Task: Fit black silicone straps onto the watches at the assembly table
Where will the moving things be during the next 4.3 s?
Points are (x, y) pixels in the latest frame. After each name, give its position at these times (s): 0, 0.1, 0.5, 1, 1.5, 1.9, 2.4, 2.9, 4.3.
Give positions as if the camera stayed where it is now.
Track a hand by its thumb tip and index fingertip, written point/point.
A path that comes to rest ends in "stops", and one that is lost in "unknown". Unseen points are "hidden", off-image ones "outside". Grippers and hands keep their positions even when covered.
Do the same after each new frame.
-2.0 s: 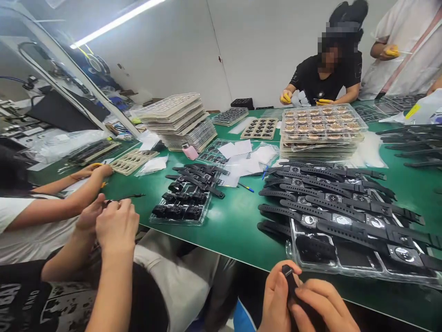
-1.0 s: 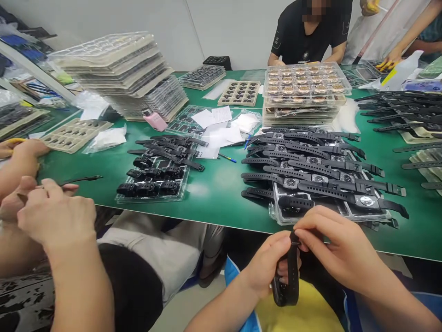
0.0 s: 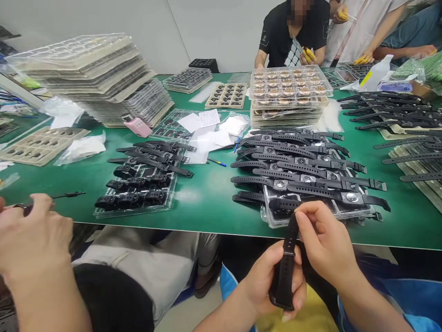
black smartwatch with silicone strap: (285, 272) (283, 272) (291, 267) (292, 267) (291, 263) (290, 260) (290, 257) (292, 258) (297, 263)
left hand: (280, 242)/(297, 263) (279, 241)/(295, 261) (279, 230)/(305, 279) (281, 238)/(302, 265) (283, 243)/(300, 266) (282, 240)/(300, 265) (278, 239)/(300, 260) (282, 246)/(298, 261) (310, 277)/(296, 261)
right hand: (297, 213)/(295, 219) (295, 215)/(293, 217) (288, 223)/(290, 198) (293, 225)/(301, 200) (296, 220)/(303, 199) (294, 220)/(298, 201) (293, 220)/(296, 202) (295, 218)/(302, 197) (314, 264)/(306, 267)

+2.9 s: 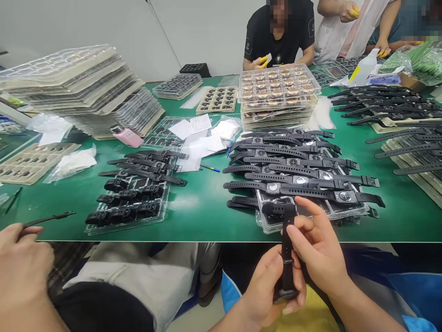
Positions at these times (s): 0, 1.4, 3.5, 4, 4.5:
black smartwatch with silicone strap: (287, 266) (291, 271) (288, 265) (292, 263) (295, 261)
left hand: (277, 252)/(295, 268) (304, 287)/(292, 268) unknown
right hand: (288, 224)/(295, 200) (307, 274)/(302, 274) (295, 255)/(294, 221) unknown

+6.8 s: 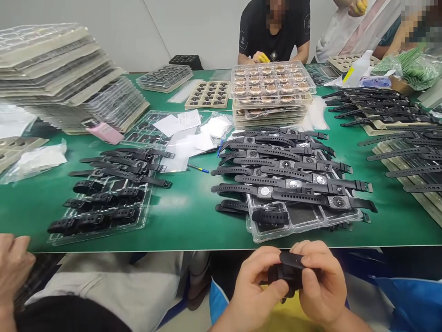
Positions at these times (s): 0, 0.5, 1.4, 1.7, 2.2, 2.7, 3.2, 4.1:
black smartwatch with silicone strap: (287, 272) (284, 275) (271, 273) (268, 272) (274, 272) (271, 274) (270, 274) (281, 273)
left hand: (286, 286)/(286, 262) (287, 291)/(283, 265) (281, 285)/(272, 255) (281, 281)/(275, 262) (281, 285)/(276, 263) (282, 285)/(277, 265) (279, 281)/(280, 263) (282, 286)/(281, 265)
right hand: (306, 271)/(301, 268) (305, 272)/(293, 266) (289, 271)/(278, 268) (286, 273)/(278, 268) (292, 275)/(285, 268) (291, 278)/(283, 273) (286, 278)/(277, 268) (284, 290)/(270, 254)

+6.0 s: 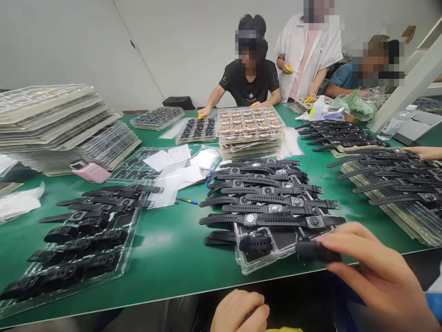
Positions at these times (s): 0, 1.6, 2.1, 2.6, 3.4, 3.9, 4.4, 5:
black smartwatch with silicone strap: (316, 251) (288, 237) stops
black smartwatch with silicone strap: (314, 221) (280, 323) (270, 326) outside outside (263, 320) (272, 316) (278, 308)
right hand: (321, 262)/(312, 249) (291, 310)/(281, 322) outside (290, 322)/(265, 305) outside (269, 315)/(267, 315) (266, 326)/(277, 331) (280, 287)/(287, 314)

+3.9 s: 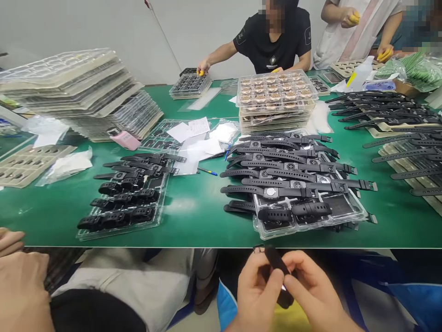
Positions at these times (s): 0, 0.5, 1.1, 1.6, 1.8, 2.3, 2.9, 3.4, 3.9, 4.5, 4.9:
black smartwatch with silicone strap: (279, 277) (286, 275) (293, 270) (278, 271) (277, 269) (277, 271) (277, 268) (274, 278) (286, 302) (287, 292) (289, 289)
left hand: (276, 269)/(280, 264) (287, 279)/(292, 280) (290, 283)/(290, 259) (257, 260)/(266, 244) (258, 260)/(270, 247) (261, 259)/(268, 247) (276, 263)/(278, 250) (265, 264)/(276, 259) (282, 273)/(300, 308) (280, 265)/(299, 297) (280, 268)/(298, 302)
right hand: (284, 274)/(280, 273) (280, 281)/(289, 287) (297, 254)/(300, 276) (292, 274)/(283, 259) (286, 274)/(277, 263) (283, 269)/(274, 260) (286, 266)/(277, 258) (281, 282)/(273, 264) (296, 248)/(289, 260) (299, 225)/(293, 232) (299, 223)/(294, 229)

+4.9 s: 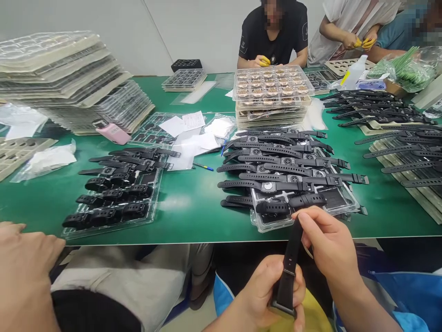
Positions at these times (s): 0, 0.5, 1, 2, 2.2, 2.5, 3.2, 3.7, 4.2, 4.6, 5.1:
black smartwatch with silicone strap: (287, 278) (286, 281) (287, 276) (299, 260) (298, 259) (286, 269) (279, 260) (289, 266) (281, 267) (284, 266) (285, 262)
left hand: (278, 259)/(295, 290) (277, 261)/(292, 291) (279, 266)/(297, 289) (297, 278)/(306, 267) (294, 273)/(304, 265) (302, 279)/(288, 260) (290, 268)/(286, 255) (293, 284)/(289, 260) (290, 286)/(279, 255) (286, 278)/(280, 256) (281, 269)/(279, 254)
right hand: (297, 215)/(291, 221) (294, 216)/(288, 221) (297, 223)/(289, 218) (304, 245)/(304, 250) (305, 248)/(302, 251) (292, 256)/(290, 268) (287, 264)/(282, 243) (302, 268)/(293, 248) (297, 264)/(291, 260) (306, 261)/(297, 256) (310, 247)/(296, 243)

